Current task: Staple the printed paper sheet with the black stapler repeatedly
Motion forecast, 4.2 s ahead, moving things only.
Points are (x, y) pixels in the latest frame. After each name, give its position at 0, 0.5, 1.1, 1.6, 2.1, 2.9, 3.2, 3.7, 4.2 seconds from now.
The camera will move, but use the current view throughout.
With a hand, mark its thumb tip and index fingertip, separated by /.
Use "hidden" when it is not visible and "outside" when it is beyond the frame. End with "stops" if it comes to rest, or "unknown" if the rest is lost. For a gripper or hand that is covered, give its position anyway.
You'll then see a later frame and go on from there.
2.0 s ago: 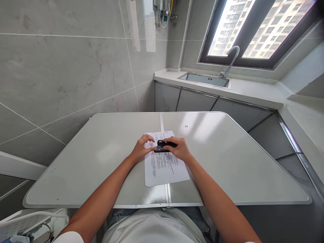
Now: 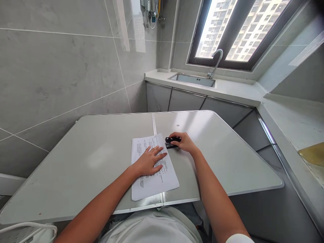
black stapler: (173, 142) (172, 141) (171, 141) (169, 139) (168, 140) (169, 140) (171, 134) (149, 159) (179, 151)
printed paper sheet: (153, 165) (155, 171) (153, 174) (153, 176) (150, 174) (150, 174) (150, 174) (149, 170) (179, 160)
left hand: (161, 166)/(168, 155) (164, 164)/(168, 153) (163, 165)/(168, 153) (165, 167)/(170, 157) (165, 167)/(170, 156) (165, 165)/(169, 155) (163, 160)/(167, 151) (130, 140)/(134, 141) (132, 142)/(135, 142)
right hand: (172, 142)/(170, 139) (171, 141)/(168, 138) (170, 142)/(167, 139) (169, 139)/(163, 136) (168, 140)/(161, 137) (169, 143)/(163, 135) (171, 138)/(171, 135) (151, 161)/(151, 158) (179, 154)/(179, 152)

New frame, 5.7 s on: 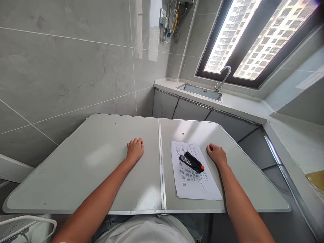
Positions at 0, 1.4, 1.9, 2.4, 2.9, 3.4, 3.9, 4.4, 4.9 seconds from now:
black stapler: (192, 163) (192, 163) (190, 162) (174, 162) (137, 159) (134, 159) stops
printed paper sheet: (193, 169) (194, 171) (193, 171) (173, 171) (133, 168) (129, 168) stops
small strip of staples: (183, 133) (183, 133) (183, 133) (183, 133) (183, 134) (150, 126) (136, 130) stops
left hand: (141, 144)/(143, 145) (175, 168)/(182, 164) (175, 158)/(175, 151) (157, 155)/(162, 154) (122, 153)/(126, 151) (117, 150)/(120, 148) (117, 151)/(120, 149) (112, 151)/(113, 151) (110, 135)/(109, 138)
right hand: (208, 147)/(209, 151) (190, 151)/(191, 155) (188, 150)/(187, 153) (172, 153)/(167, 147) (184, 133)/(183, 133) (152, 129)/(151, 127) (142, 131)/(142, 129) (195, 143)/(197, 147) (196, 145)/(196, 148)

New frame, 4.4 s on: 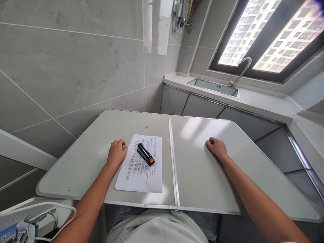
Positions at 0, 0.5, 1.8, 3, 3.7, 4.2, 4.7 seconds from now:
black stapler: (145, 155) (145, 155) (145, 155) (156, 154) (174, 151) (174, 149) (174, 148)
printed paper sheet: (142, 163) (142, 163) (142, 163) (153, 162) (174, 159) stops
left hand: (124, 146)/(125, 146) (122, 130)/(121, 133) (128, 131)/(128, 136) (131, 132)/(130, 138) (161, 143)/(162, 140) (169, 160)/(171, 144) (167, 152)/(167, 148)
right hand: (207, 142)/(209, 145) (208, 144)/(208, 147) (161, 140)/(160, 138) (169, 150)/(163, 144) (181, 142)/(179, 143) (176, 152)/(174, 147) (176, 151)/(174, 146)

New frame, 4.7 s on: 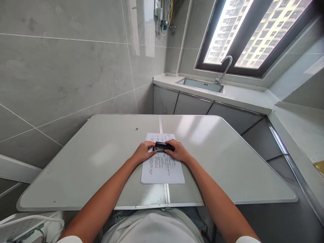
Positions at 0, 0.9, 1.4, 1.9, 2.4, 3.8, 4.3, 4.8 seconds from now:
black stapler: (164, 147) (165, 147) (164, 147) (164, 147) (164, 147) (164, 147) (164, 148) (166, 140)
left hand: (157, 152)/(157, 148) (157, 151)/(156, 148) (157, 152)/(156, 148) (157, 152)/(155, 148) (158, 152)/(156, 148) (157, 152)/(155, 149) (157, 153)/(155, 148) (153, 142)/(153, 138)
right hand: (165, 150)/(164, 145) (176, 144)/(182, 149) (175, 143)/(179, 150) (176, 143)/(182, 149) (177, 144)/(181, 148) (174, 143)/(180, 147) (164, 150)/(161, 144) (169, 145)/(165, 141)

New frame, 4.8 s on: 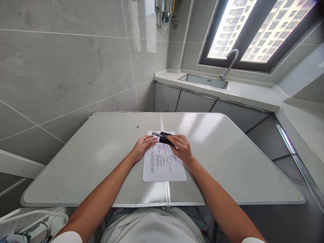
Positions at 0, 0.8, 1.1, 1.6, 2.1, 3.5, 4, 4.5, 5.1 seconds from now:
black stapler: (167, 138) (164, 142) (165, 140) (166, 139) (165, 145) stops
small strip of staples: hidden hidden hidden (150, 141) (150, 145) (153, 151) stops
left hand: (153, 140)/(154, 136) (152, 140)/(154, 138) (152, 140)/(154, 138) (151, 139)/(153, 139) (150, 141)/(151, 147) (154, 154)/(155, 154) stops
right hand: (170, 143)/(166, 139) (165, 149)/(159, 149) (166, 148)/(160, 147) (169, 142)/(166, 139) (165, 146)/(165, 141) (158, 156)/(154, 157) (160, 152)/(156, 149) (158, 155)/(153, 152) (159, 154)/(155, 154)

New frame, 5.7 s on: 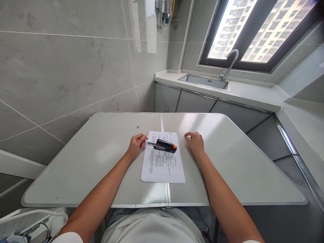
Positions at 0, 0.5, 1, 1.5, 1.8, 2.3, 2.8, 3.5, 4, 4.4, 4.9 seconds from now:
small strip of staples: (138, 127) (138, 127) (138, 127) (138, 129) (138, 131) (139, 133) (151, 139) (151, 142) (153, 142) hidden hidden
small strip of staples: (175, 137) (185, 130) stops
left hand: (146, 137)/(147, 141) (143, 138)/(142, 141) (139, 136)/(140, 132) (142, 136)/(141, 128) (139, 134)/(142, 130) (139, 135)/(142, 134) (152, 140)/(152, 139) (154, 145)/(154, 143) (152, 145)/(152, 145) (152, 145)/(153, 148) (156, 147)/(157, 150)
right hand: (186, 136)/(184, 136) (186, 136)/(185, 130) (184, 138)/(182, 138) (173, 138)/(172, 140) (174, 139)/(173, 141) (174, 139)/(173, 141) (167, 146)/(166, 140) (165, 150)/(161, 142) (167, 148)/(165, 141) (170, 147)/(169, 142) (167, 150)/(165, 144)

